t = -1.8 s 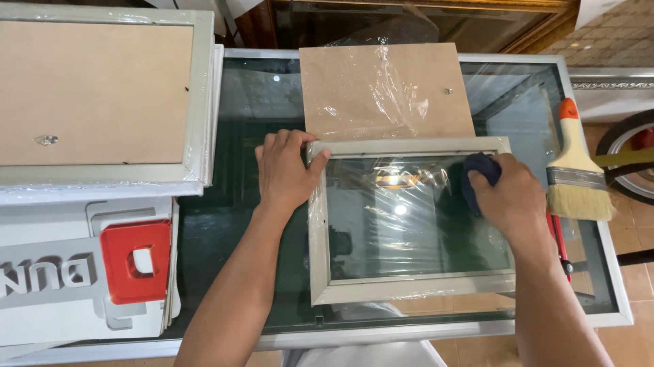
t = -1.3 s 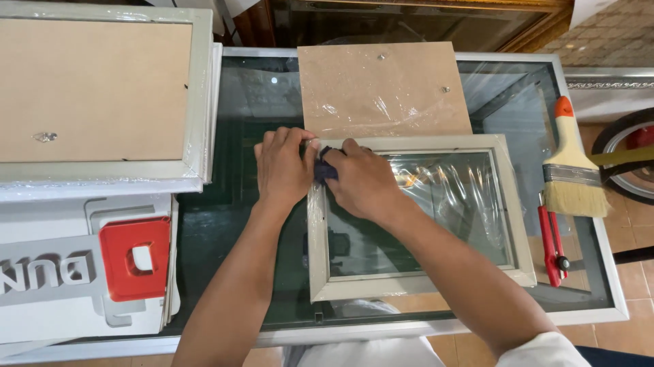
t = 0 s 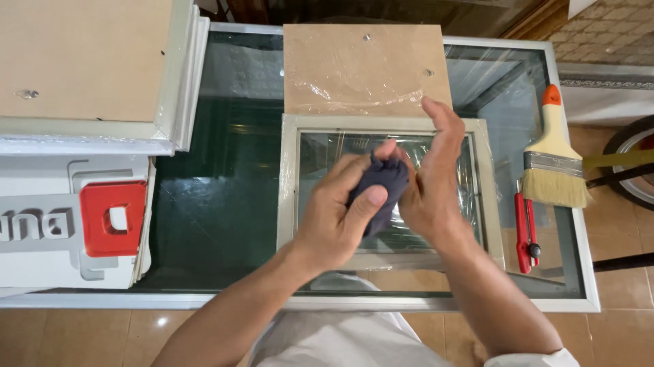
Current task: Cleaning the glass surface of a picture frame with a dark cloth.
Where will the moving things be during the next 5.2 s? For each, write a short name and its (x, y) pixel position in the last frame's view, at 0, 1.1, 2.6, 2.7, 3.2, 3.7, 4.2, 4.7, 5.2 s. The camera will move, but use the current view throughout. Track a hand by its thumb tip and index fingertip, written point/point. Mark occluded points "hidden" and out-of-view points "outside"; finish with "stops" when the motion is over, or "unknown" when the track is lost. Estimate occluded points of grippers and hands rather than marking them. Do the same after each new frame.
dark navy cloth: (380, 192) (404, 143) (472, 168) (474, 172) (481, 204) (376, 221) (354, 230) (478, 219) (342, 200)
left hand: (388, 194)/(393, 152) (402, 150)/(392, 137) (470, 187)/(475, 171) (470, 192)/(474, 176) (465, 222)/(479, 213) (354, 230)/(371, 228) (344, 236)/(346, 241) (474, 226)/(476, 226) (317, 207)/(341, 213)
right hand: (396, 146)/(426, 99) (487, 142)/(483, 126) (480, 128)/(489, 119) (480, 127)/(489, 118) (480, 134)/(487, 118) (481, 136)/(488, 120) stops

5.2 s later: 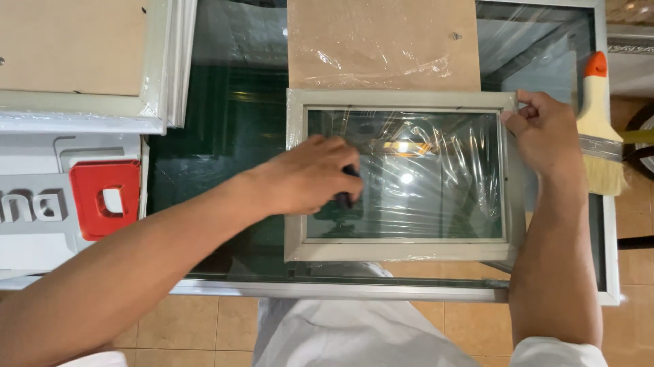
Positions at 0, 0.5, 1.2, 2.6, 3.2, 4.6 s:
dark navy cloth: (346, 186) (467, 170) (325, 136) (444, 154) (508, 144) (300, 218)
cream picture frame with glass pane: (404, 174) (398, 172) (400, 179) (404, 175) (398, 171) (391, 185)
left hand: (319, 192)/(345, 199) (454, 173)/(468, 178) (328, 144)/(316, 130) (429, 141)/(431, 119) (295, 110)/(290, 91) (304, 113)/(293, 104)
right hand: (508, 116)/(512, 99) (506, 118)/(511, 100) (504, 118)/(510, 101) (515, 150)/(502, 97) (525, 146)/(531, 113) (306, 242)/(295, 208)

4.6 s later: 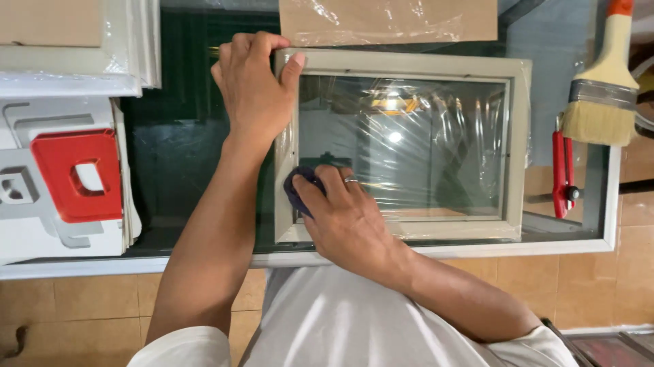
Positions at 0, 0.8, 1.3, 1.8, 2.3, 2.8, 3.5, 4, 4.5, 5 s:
dark navy cloth: (302, 188) (329, 159) (495, 138) (356, 103) (343, 103) (316, 202) (374, 189) (486, 165) (322, 139) (379, 97)
left hand: (299, 59)/(285, 47) (296, 56)/(285, 45) (296, 59)/(284, 50) (296, 58)/(283, 50) (286, 54)/(280, 46) (286, 54)/(279, 51) (303, 58)/(278, 44) (306, 57)/(285, 53) (303, 55)/(281, 44) (301, 49)/(278, 40)
right hand: (309, 213)/(297, 177) (336, 184)/(336, 140) (493, 153)/(500, 125) (363, 122)/(356, 93) (347, 120)/(338, 99) (334, 212)/(314, 202) (386, 204)/(366, 198) (494, 182)/(482, 161) (328, 161)/(313, 134) (375, 117)/(380, 90)

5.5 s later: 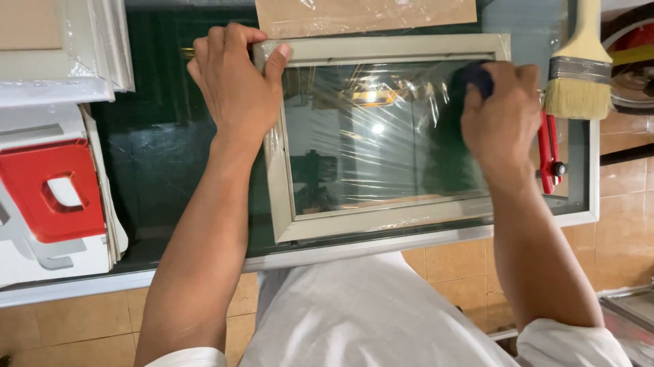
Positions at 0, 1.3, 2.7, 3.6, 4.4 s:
dark navy cloth: (474, 82) (312, 99) (365, 111) (410, 74) (471, 91)
right hand: (478, 93)/(486, 72) (315, 114)/(304, 94) (369, 127)/(362, 101) (413, 90)/(411, 61) (472, 103)/(475, 85)

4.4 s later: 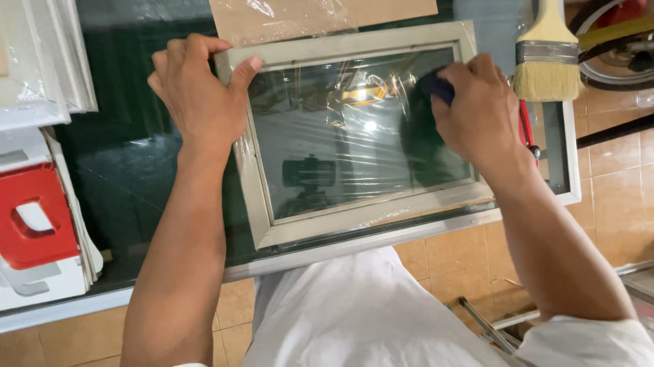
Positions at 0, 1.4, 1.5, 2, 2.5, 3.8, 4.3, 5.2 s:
dark navy cloth: (438, 88) (366, 115) (286, 124) (447, 70) (253, 82) (456, 76) (480, 169) (326, 124)
left hand: (256, 62)/(226, 50) (257, 64)/(224, 51) (254, 63)/(222, 52) (257, 60)/(227, 51) (226, 56)/(224, 49) (238, 51)/(219, 47) (236, 54)/(216, 52) (218, 45)/(207, 4)
right hand: (441, 99)/(442, 82) (362, 129)/(369, 106) (284, 151)/(282, 116) (444, 78)/(456, 62) (264, 99)/(243, 80) (456, 67)/(450, 53) (470, 160)/(463, 154) (328, 115)/(323, 76)

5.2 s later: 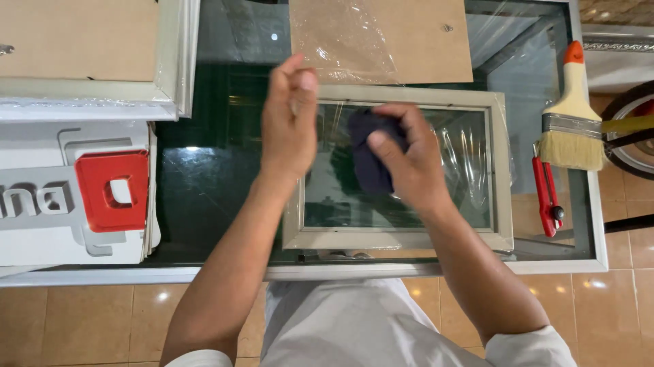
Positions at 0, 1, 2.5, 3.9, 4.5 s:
dark navy cloth: (374, 150) (307, 125) (335, 116) (459, 149) (373, 154)
cream picture frame with glass pane: (399, 168) (382, 162) (392, 170) (390, 168) (393, 163)
left hand: (311, 84)/(303, 58) (316, 115)/(290, 92) (337, 127)/(319, 125) (456, 154)/(441, 154) (376, 162)/(357, 153)
right hand: (377, 143)/(377, 114) (484, 107)/(493, 80) (500, 93)/(498, 92) (496, 92)/(493, 88) (493, 91)/(491, 86)

